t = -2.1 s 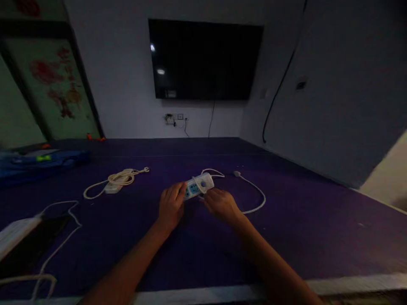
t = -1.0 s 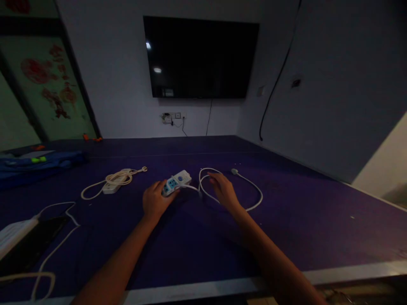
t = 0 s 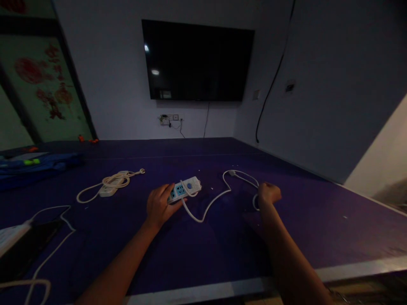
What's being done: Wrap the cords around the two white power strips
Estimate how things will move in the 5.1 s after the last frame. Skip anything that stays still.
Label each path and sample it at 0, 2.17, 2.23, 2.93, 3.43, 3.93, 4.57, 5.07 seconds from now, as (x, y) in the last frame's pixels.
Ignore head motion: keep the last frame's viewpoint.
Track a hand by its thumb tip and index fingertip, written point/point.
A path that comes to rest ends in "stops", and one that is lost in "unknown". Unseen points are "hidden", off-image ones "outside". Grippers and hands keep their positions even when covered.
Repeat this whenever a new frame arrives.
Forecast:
white power strip with blue sockets and white cord: (183, 190) (197, 201) (197, 201) (174, 184) (182, 191) (192, 203) (202, 222) (207, 222)
left hand: (184, 199)/(175, 185) (194, 211)/(187, 194) (194, 210)/(187, 193) (177, 193)/(165, 185) (178, 200)/(175, 186) (184, 210)/(190, 197) (197, 227)/(201, 204) (199, 226)/(201, 207)
right hand: (264, 184)/(261, 181) (196, 198)/(192, 197) (196, 199)/(192, 196) (190, 204)/(190, 205) (186, 207)/(188, 206) (192, 218)/(191, 186) (198, 219)/(187, 194) (197, 208)/(188, 194)

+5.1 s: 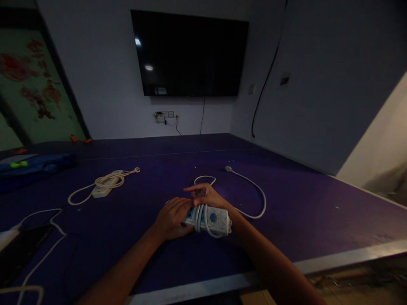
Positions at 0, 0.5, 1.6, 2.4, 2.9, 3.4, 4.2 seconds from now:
white power strip with blue sockets and white cord: (202, 219) (187, 192) (177, 186) (188, 197) (158, 179) (142, 175) (187, 209)
left hand: (194, 224)/(196, 204) (184, 202)/(179, 186) (174, 196)/(168, 184) (191, 209)/(181, 191) (160, 186)/(152, 187) (147, 178)/(141, 182) (177, 220)/(178, 222)

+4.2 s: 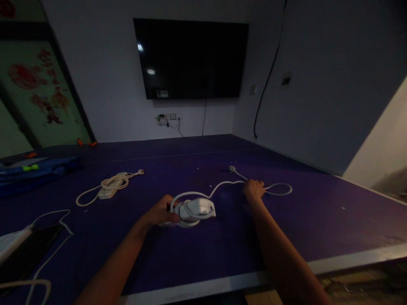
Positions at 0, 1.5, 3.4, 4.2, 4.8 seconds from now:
white power strip with blue sockets and white cord: (189, 210) (198, 215) (190, 189) (185, 187) (192, 204)
left hand: (179, 220)/(180, 223) (195, 236)/(194, 203) (184, 197)/(177, 187) (181, 196)/(180, 182) (193, 223)/(191, 196)
right hand: (249, 185)/(247, 186) (194, 194)/(196, 197) (190, 196)/(187, 195) (187, 200)/(188, 198) (191, 214)/(193, 193)

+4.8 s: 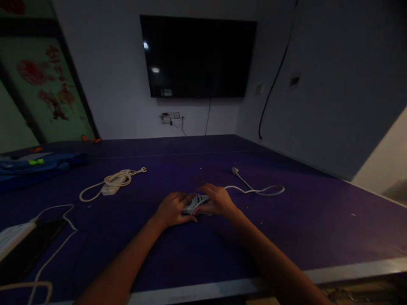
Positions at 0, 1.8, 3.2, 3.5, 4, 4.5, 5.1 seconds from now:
white power strip with blue sockets and white cord: (195, 203) (201, 201) (188, 184) (188, 181) (187, 181) (173, 176) (188, 185)
left hand: (196, 223)/(195, 195) (202, 216)/(190, 188) (187, 196)/(181, 178) (186, 196)/(179, 179) (188, 197)/(182, 186) (175, 188)/(168, 187) (179, 197)/(178, 183)
right hand: (194, 214)/(197, 192) (193, 195)/(189, 198) (196, 199)/(188, 185) (197, 195)/(189, 184) (196, 195)/(190, 184) (196, 192)/(197, 194) (194, 195)/(195, 195)

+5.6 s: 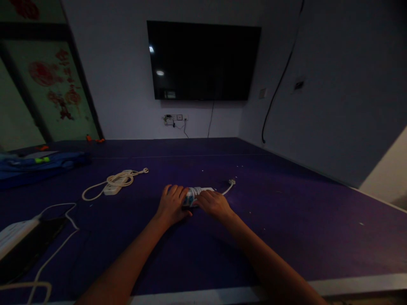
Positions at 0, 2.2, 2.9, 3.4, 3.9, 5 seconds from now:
white power strip with blue sockets and white cord: (193, 197) (187, 183) (169, 174) (189, 189) (200, 208) (213, 227)
left hand: (190, 209)/(189, 191) (186, 198)/(180, 188) (172, 183)/(165, 188) (190, 202)/(177, 192) (202, 226)/(192, 202) (203, 249)/(198, 220)

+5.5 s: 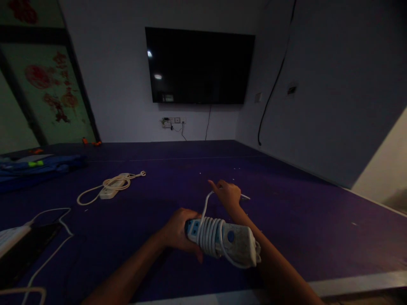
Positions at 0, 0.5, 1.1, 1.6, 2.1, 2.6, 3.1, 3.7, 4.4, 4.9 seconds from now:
white power strip with blue sockets and white cord: (215, 238) (197, 196) (170, 181) (173, 182) (186, 191) (188, 191) (190, 197) (182, 189) (197, 205) (210, 228)
left hand: (205, 267)/(198, 235) (196, 216)/(187, 197) (171, 187)/(169, 196) (176, 191)/(163, 191) (181, 197)/(173, 194) (181, 197)/(175, 191) (193, 216)/(180, 192) (184, 200)/(171, 187) (193, 216)/(187, 200) (203, 242)/(201, 217)
right hand: (210, 182)/(218, 188) (208, 190)/(210, 194) (186, 207)/(191, 207) (184, 209)/(186, 208) (188, 207)/(189, 205) (190, 207)/(191, 204) (191, 207)/(194, 205) (196, 197)/(197, 192) (214, 185)/(212, 179) (208, 192)/(202, 187)

